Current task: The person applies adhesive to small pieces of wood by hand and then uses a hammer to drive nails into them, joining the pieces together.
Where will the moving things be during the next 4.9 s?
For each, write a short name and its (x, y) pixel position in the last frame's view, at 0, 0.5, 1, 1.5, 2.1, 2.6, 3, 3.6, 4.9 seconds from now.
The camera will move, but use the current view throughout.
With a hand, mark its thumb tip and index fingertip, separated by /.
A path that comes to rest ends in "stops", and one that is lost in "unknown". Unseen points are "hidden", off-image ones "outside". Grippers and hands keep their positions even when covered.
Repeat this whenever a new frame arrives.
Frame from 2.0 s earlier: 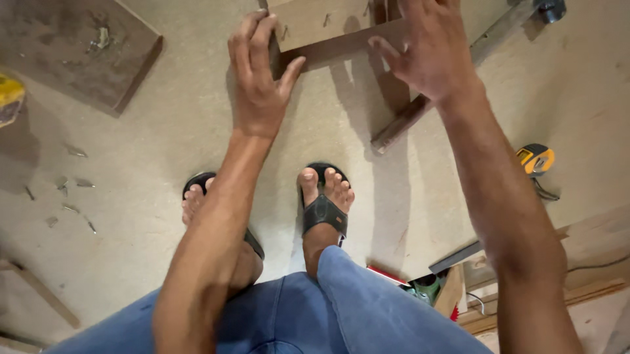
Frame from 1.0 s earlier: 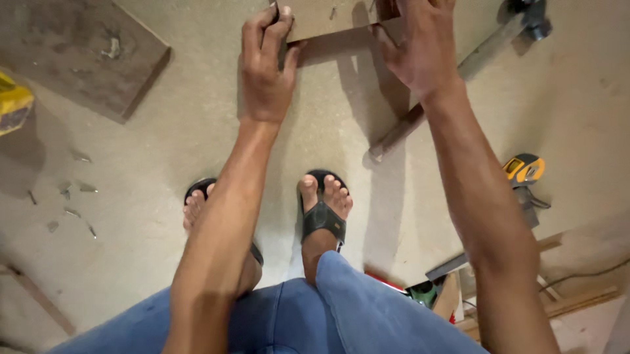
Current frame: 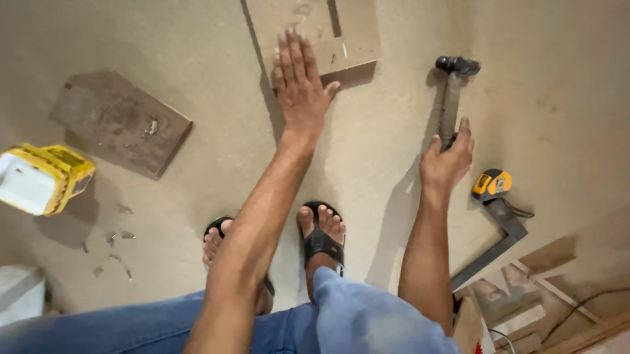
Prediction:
ball-peen hammer: (450, 110) (398, 121) (384, 109) (373, 101) (363, 94) (492, 155) (394, 83) (474, 143) (452, 131)
wooden panel with nailed strips: (315, 20) (311, 25) (308, 26) (309, 25) (302, 13) (299, 3) (296, 4) outside (301, 15)
left hand: (342, 89)/(303, 40) (337, 83)/(300, 39) (338, 76)/(301, 41) (339, 76)/(303, 38) (336, 76)/(303, 39) (337, 75)/(303, 36) (338, 71)/(302, 33) (335, 73)/(300, 34) (338, 77)/(299, 37)
right hand: (437, 137)/(462, 118) (383, 148)/(387, 141) (374, 139)/(385, 121) (370, 134)/(379, 119) (367, 133)/(375, 116) (394, 146)/(398, 145) (382, 130)/(395, 121) (392, 144)/(400, 136) (382, 149)/(385, 153)

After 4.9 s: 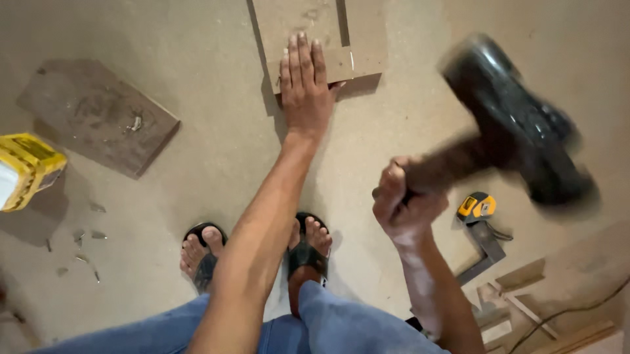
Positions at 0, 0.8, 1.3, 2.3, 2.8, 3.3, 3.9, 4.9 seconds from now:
ball-peen hammer: (468, 157) (449, 115) (431, 112) stops
wooden panel with nailed strips: (317, 20) (337, 40) (335, 36) (338, 38) (338, 37) (333, 38) (336, 45) (332, 45)
left hand: (347, 85)/(313, 43) (322, 75)/(322, 44) (322, 80)/(326, 42) (339, 93)/(326, 44) (325, 93)/(323, 44) (313, 97)/(319, 44) stops
right hand: (393, 168)/(396, 172) (430, 140)/(462, 125) (354, 105)/(391, 82) (341, 107)/(374, 86) (362, 106)/(395, 70) (364, 47)/(356, 39) (381, 89)/(358, 58) unknown

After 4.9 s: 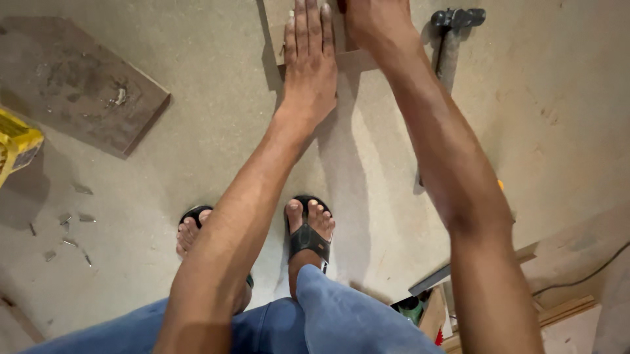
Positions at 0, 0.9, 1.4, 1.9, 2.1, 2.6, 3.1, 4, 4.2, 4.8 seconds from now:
ball-peen hammer: (446, 77) (446, 77) (446, 77) (446, 77) (417, 83) (564, 42) outside outside outside outside
wooden panel with nailed strips: (337, 8) outside outside outside outside outside outside outside outside outside
left hand: (315, 69)/(321, 8) (303, 60)/(266, 36) (271, 44)/(246, 41) outside outside outside outside outside outside outside

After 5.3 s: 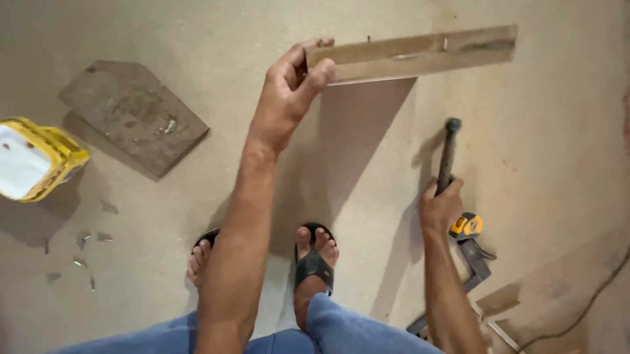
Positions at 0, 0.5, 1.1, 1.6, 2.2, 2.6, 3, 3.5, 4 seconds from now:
ball-peen hammer: (446, 165) (462, 127) (453, 160) (465, 158) (386, 140) (420, 164) (428, 162) (459, 186) (452, 194)
wooden panel with nailed strips: (404, 57) (385, 95) (391, 69) (392, 76) (394, 70) stops
left hand: (329, 68)/(327, 40) (334, 147)/(327, 84) (340, 119)/(344, 60) stops
right hand: (433, 173)/(451, 170) (455, 122)/(439, 113) (439, 164)/(463, 166) (433, 182)/(439, 174) (384, 175)/(395, 164) (392, 186)/(399, 180) (399, 186)/(407, 182) (397, 191)/(398, 194) (388, 184)/(390, 192)

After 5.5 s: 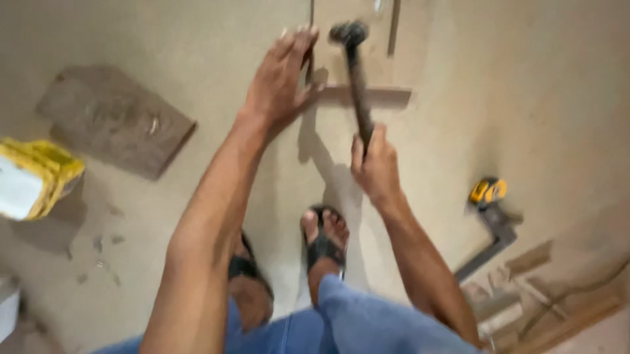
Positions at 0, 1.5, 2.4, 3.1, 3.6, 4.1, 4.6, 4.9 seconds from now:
ball-peen hammer: (359, 93) (465, 105) (465, 105) (465, 105) (465, 105) (465, 105) (446, 107) (430, 123)
wooden panel with nailed strips: (372, 28) (384, 44) (382, 43) (382, 48) (360, 56) (380, 51) (405, 53) outside
left hand: (319, 86)/(311, 29) (360, 69)/(363, 44) (357, 66)/(358, 41) (349, 71)/(345, 31) (351, 72)/(330, 29) (359, 99)/(348, 52) (373, 87)/(352, 43) outside
right hand: (353, 142)/(363, 134) (376, 108)/(422, 89) (353, 111)/(388, 93) (382, 113)/(417, 86) (362, 48)/(366, 49) (417, 55)/(418, 54) (428, 107)/(455, 89) (431, 111)/(437, 97)

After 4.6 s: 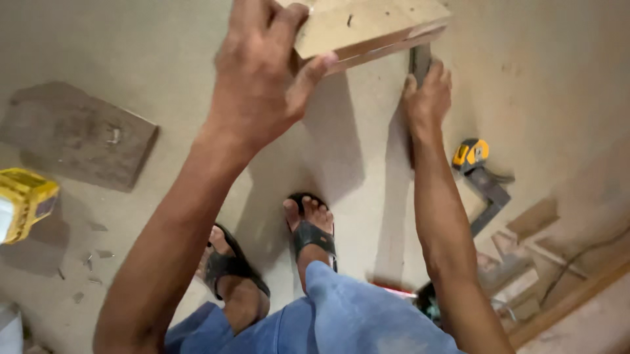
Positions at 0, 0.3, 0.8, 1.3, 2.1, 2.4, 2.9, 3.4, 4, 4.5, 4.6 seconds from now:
ball-peen hammer: (420, 79) (404, 94) (374, 92) outside outside outside outside outside (384, 73) (293, 98) (293, 98)
wooden panel with nailed strips: (354, 20) outside (168, 32) (118, 3) outside outside outside outside outside outside outside
left hand: (329, 61)/(298, 15) outside outside/(63, 14) outside outside outside outside outside (93, 9)/outside (90, 1)/outside outside
right hand: (407, 82)/(433, 60) (408, 85)/(414, 70) (409, 95)/(429, 49) (230, 73)/outside (148, 61)/outside (59, 46)/outside (121, 24)/outside (390, 23)/(373, 37) (376, 63)/(424, 25) (237, 51)/outside (237, 57)/outside

